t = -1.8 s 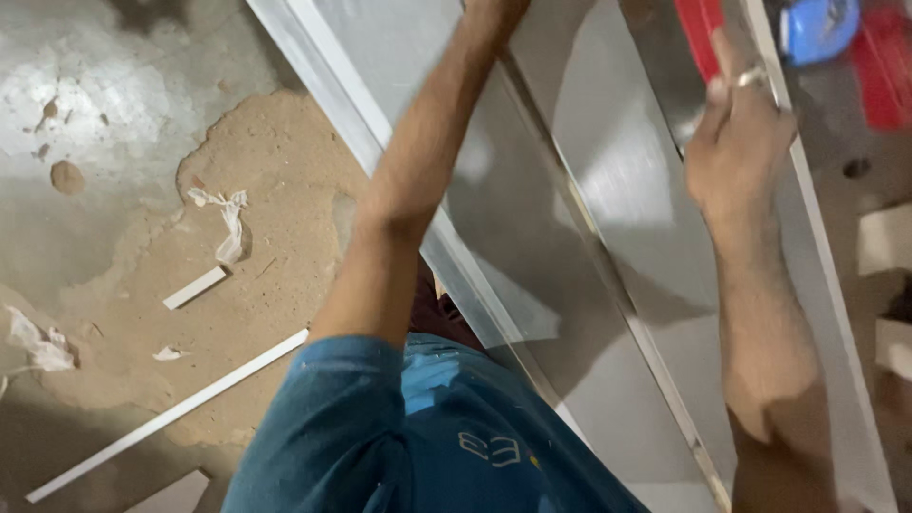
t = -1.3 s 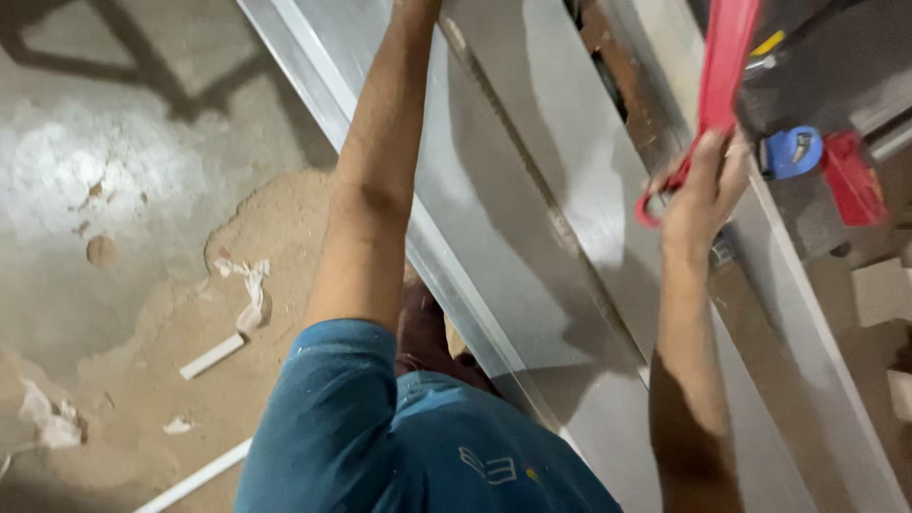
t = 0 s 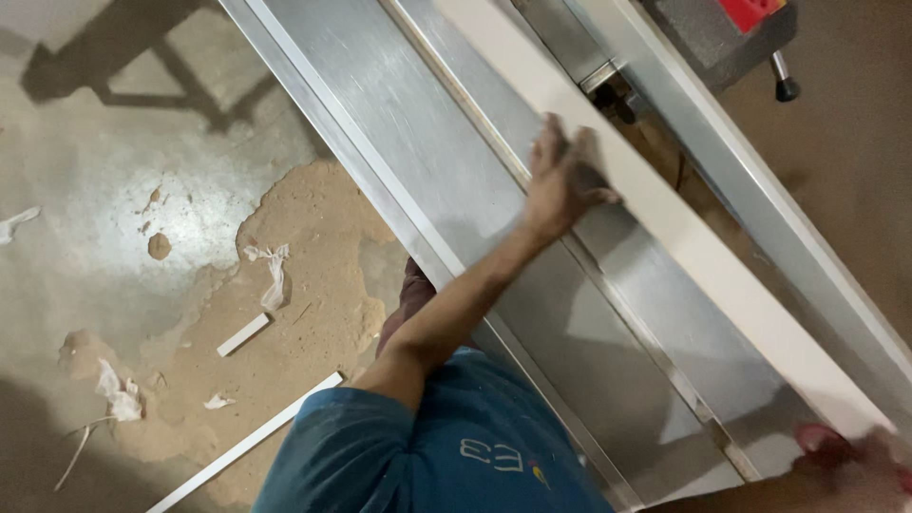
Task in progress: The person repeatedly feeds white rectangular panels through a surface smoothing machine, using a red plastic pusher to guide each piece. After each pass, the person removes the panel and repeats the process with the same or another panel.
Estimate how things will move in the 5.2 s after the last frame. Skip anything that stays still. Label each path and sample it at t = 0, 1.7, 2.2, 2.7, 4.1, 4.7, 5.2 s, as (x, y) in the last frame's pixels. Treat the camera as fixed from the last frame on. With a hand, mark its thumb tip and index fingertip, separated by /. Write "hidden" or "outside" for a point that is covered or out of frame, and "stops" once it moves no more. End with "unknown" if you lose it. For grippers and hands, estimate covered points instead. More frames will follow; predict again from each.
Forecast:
red plastic push stick: (869, 459) (860, 179) (737, 70) (646, 62) hidden outside outside
white rectangular panel: (670, 221) (657, 125) (612, 79) (601, 55) hidden hidden hidden
right hand: (871, 424)/(884, 433) (752, 261)/(757, 255) (659, 152)/(679, 145) (630, 104)/(637, 102) outside outside outside

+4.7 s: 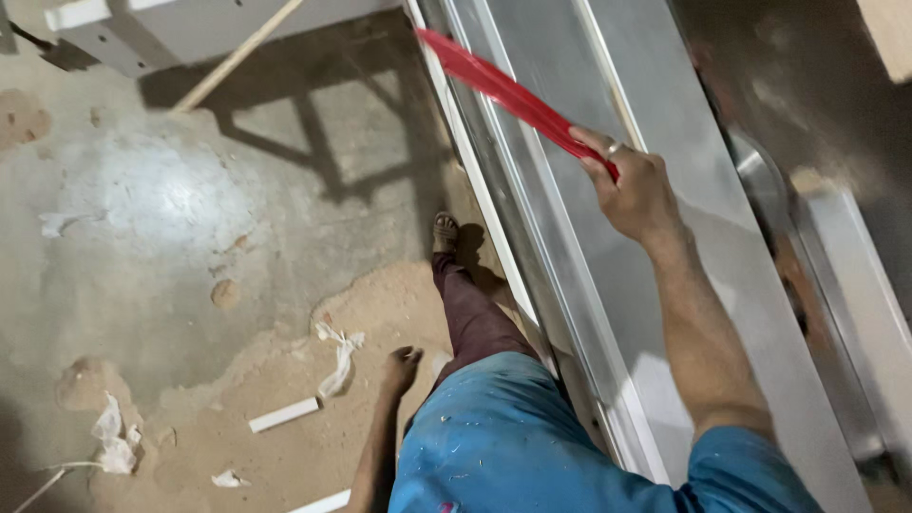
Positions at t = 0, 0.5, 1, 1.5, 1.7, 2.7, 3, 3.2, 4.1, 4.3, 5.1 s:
red plastic push stick: (516, 100) outside outside outside outside (486, 119) (466, 392) (476, 462) outside outside outside
white rectangular panel: hidden hidden outside outside outside (391, 36) (465, 162) (506, 210) outside outside outside
left hand: (426, 340)/(413, 338) (360, 175)/(371, 177) outside outside outside (300, 90)/(301, 81) (374, 254)/(380, 233) (388, 293)/(400, 285) (580, 485)/(591, 402) outside/(643, 448) (710, 492)/(721, 458)
right hand: (589, 155)/(583, 124) outside (462, 5)/outside outside outside (398, 187)/(406, 193) (385, 338)/(392, 342) (384, 407)/(387, 414) outside outside outside

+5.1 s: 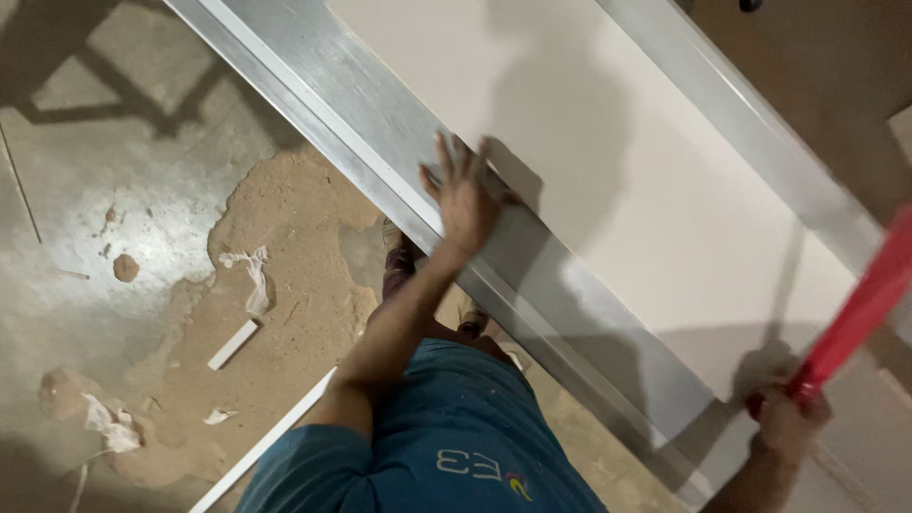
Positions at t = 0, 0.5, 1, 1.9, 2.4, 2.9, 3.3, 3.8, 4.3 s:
red plastic push stick: (862, 306) (574, 33) (602, 72) outside outside (724, 115) (820, 348) (863, 354) (643, 39)
white rectangular panel: (627, 164) (477, 34) (459, 40) outside outside (370, 6) (575, 209) (652, 161) (520, 45)
left hand: (508, 183)/(480, 132) (455, 136)/(437, 78) (473, 148)/(456, 107) unknown
right hand: (773, 375)/(774, 369) (553, 158)/(561, 153) (649, 161)/(667, 122) unknown

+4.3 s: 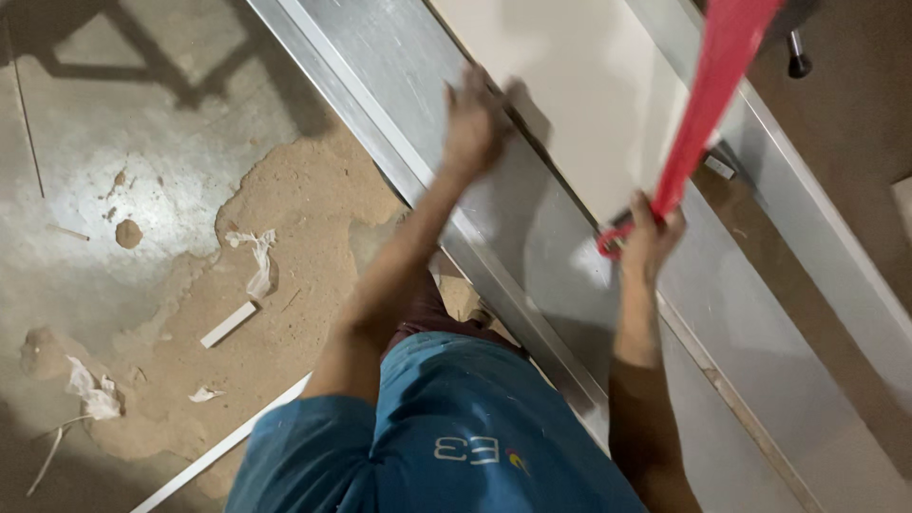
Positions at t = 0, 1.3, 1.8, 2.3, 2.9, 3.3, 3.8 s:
red plastic push stick: (705, 100) hidden outside (767, 131) (827, 451) (862, 420) (734, 138)
white rectangular panel: (584, 86) hidden hidden outside (650, 263) (702, 220) (636, 100)
right hand: (637, 187)/(642, 195) outside (632, 29)/(631, 18) (668, 203)/(674, 213) (783, 438)/(805, 432) (795, 420)/(792, 415) (651, 249)/(666, 244)

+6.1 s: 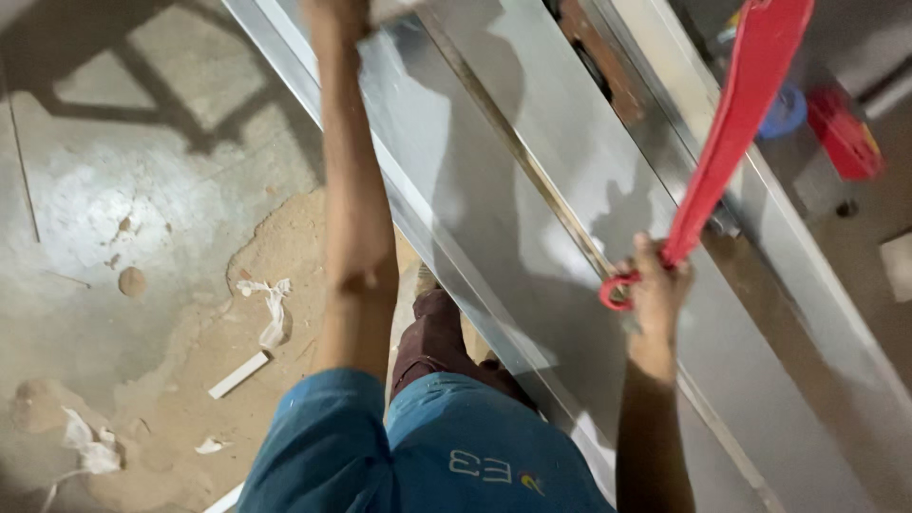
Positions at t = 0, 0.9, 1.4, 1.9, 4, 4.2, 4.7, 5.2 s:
red plastic push stick: (730, 128) outside (815, 323) (679, 204) (696, 100) (736, 143) (860, 293) outside
white rectangular panel: hidden (775, 346) (726, 261) (712, 201) hidden hidden (651, 220) (752, 304)
right hand: (646, 232)/(647, 239) outside (777, 429)/(776, 440) (676, 314)/(692, 310) (633, 220)/(647, 229) (633, 250)/(648, 259) (736, 330)/(751, 335) (898, 508)/outside

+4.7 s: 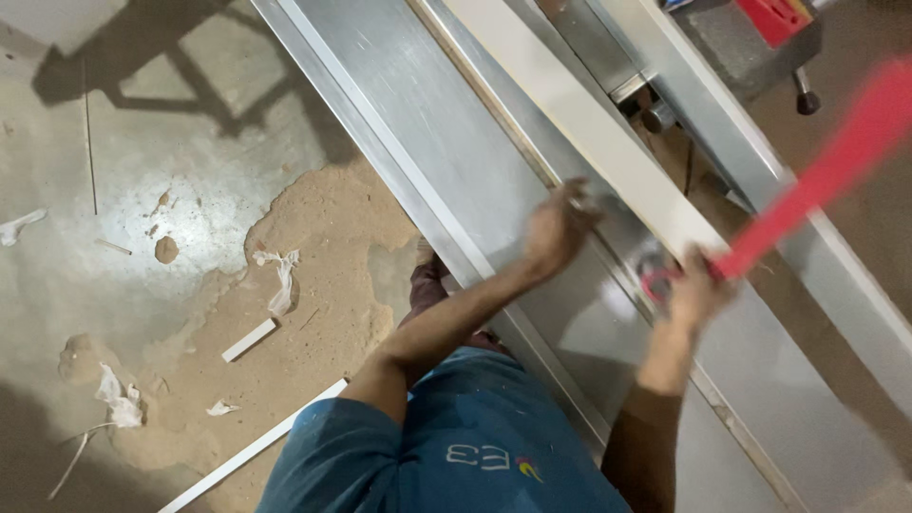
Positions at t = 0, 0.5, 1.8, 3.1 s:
red plastic push stick: (812, 185) outside (694, 72) hidden
white rectangular panel: (591, 128) (714, 222) (622, 64) hidden
left hand: (596, 214)/(579, 183) (672, 198)/(641, 138) (591, 82)/(597, 47) (377, 236)/(369, 227)
right hand: (691, 243)/(709, 248) (905, 453)/outside (622, 100)/(643, 96) outside

